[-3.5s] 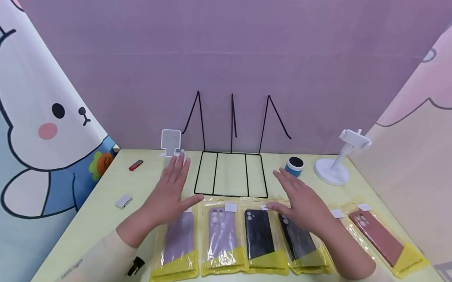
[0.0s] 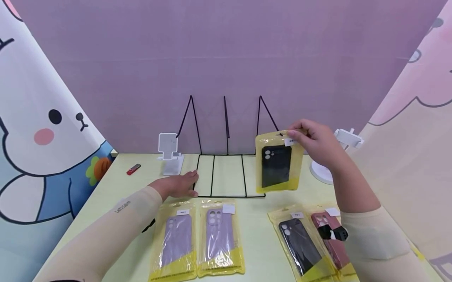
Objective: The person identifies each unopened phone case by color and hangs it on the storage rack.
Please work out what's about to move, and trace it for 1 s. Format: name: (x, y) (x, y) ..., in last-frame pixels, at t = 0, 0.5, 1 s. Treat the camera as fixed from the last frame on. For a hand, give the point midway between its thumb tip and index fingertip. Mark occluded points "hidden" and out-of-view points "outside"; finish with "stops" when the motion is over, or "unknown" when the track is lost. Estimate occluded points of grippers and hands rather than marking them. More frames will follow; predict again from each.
black phone case in yellow pouch: (278, 163) (267, 153) (265, 145)
right hand: (287, 134) (284, 130) (280, 121)

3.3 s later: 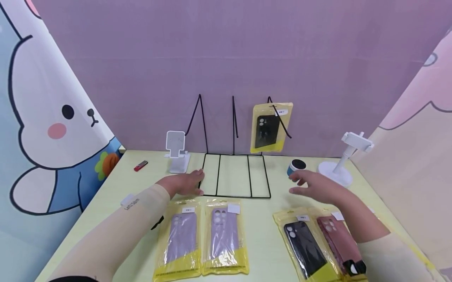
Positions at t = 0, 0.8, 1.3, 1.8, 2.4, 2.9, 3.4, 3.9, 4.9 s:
black phone case in yellow pouch: (306, 248) (305, 247) (303, 243) (293, 224) (283, 189) (289, 175) (283, 160) (273, 149) (270, 137)
right hand: (288, 186) (289, 217) (291, 209) (293, 190) (295, 177) (297, 147) (291, 136) (287, 125) (285, 112)

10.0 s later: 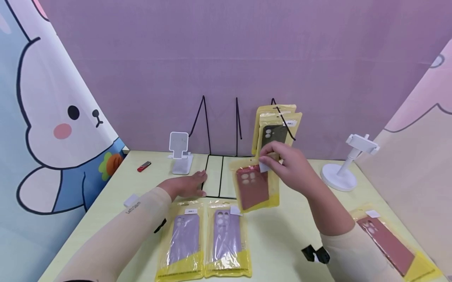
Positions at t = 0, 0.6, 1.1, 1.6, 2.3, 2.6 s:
red phone case in yellow pouch: (254, 186) (242, 165) (239, 156) (235, 160) (232, 141) (233, 135)
right hand: (259, 160) (249, 140) (245, 136) (247, 139) (245, 124) (245, 118)

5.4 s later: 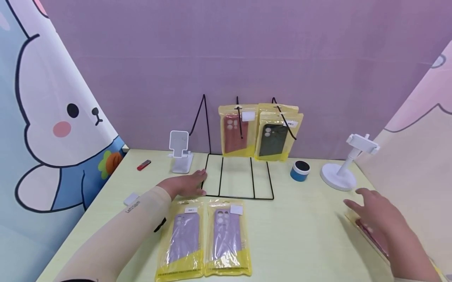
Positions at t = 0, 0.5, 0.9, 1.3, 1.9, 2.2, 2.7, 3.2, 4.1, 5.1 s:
red phone case in yellow pouch: (374, 240) (382, 247) (373, 247) (366, 242) (332, 219) (303, 210) (260, 182) (244, 169) (231, 157) (235, 142)
right hand: (350, 196) (363, 220) (354, 217) (346, 210) (323, 190) (306, 184) (277, 160) (262, 140) (249, 138) (248, 120)

